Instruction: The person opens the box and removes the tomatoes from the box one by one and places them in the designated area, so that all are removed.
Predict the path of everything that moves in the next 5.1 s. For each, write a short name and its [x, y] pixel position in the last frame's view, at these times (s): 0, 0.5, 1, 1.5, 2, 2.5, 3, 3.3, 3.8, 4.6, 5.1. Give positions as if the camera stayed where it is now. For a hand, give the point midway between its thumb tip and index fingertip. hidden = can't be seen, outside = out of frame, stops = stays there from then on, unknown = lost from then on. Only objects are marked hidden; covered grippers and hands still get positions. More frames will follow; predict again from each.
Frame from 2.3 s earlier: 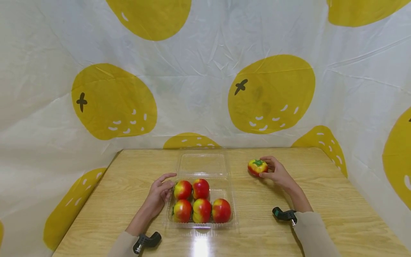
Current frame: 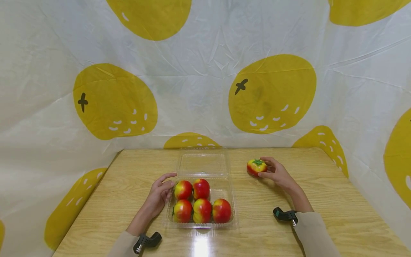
right hand: [264, 166] [265, 165] [267, 164] [270, 160] [268, 155] [261, 155] [253, 158] [248, 160] [240, 167] [224, 185] [219, 201]

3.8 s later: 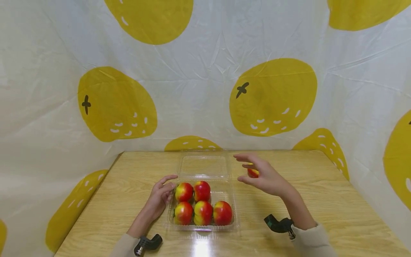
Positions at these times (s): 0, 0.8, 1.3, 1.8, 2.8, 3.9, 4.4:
red and yellow tomato: [223, 213] [223, 213] [223, 213] [223, 213] [223, 213] [225, 200] [228, 195]
right hand: [240, 169] [224, 187] [220, 203] [220, 210] [220, 215] [224, 202] [227, 196]

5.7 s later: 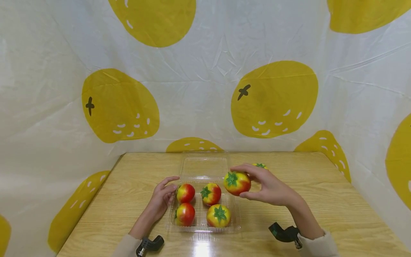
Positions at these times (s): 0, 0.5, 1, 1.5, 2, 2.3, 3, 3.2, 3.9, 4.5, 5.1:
red and yellow tomato: [237, 183] [242, 179] [247, 174] [253, 170] [260, 167] [264, 166] [270, 163] [272, 162] [278, 162] [281, 162] [284, 163]
right hand: [239, 183] [244, 180] [251, 174] [256, 171] [263, 167] [267, 166] [274, 163] [276, 161] [283, 160] [286, 160] [288, 162]

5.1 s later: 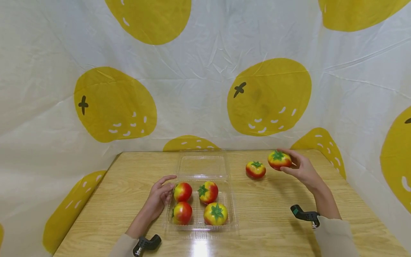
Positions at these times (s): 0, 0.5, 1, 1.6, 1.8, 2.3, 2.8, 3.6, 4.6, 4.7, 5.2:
red and yellow tomato: [280, 161] [281, 162] [280, 165] [277, 169] stops
right hand: [284, 159] [285, 161] [284, 164] [283, 168] [283, 168] [284, 169] [284, 169] [284, 169] [284, 168] [284, 168] [287, 165]

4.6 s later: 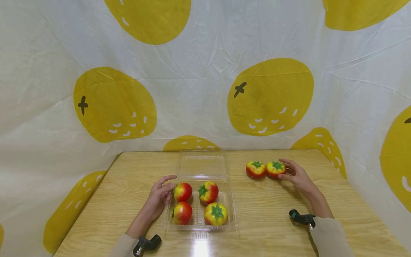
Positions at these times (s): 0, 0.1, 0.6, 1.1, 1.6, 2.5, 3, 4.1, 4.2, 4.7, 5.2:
right hand: [284, 167] [284, 168] [288, 165] [290, 161] [284, 157] [270, 159] [258, 164] [223, 179] [220, 181] [213, 186] [212, 188]

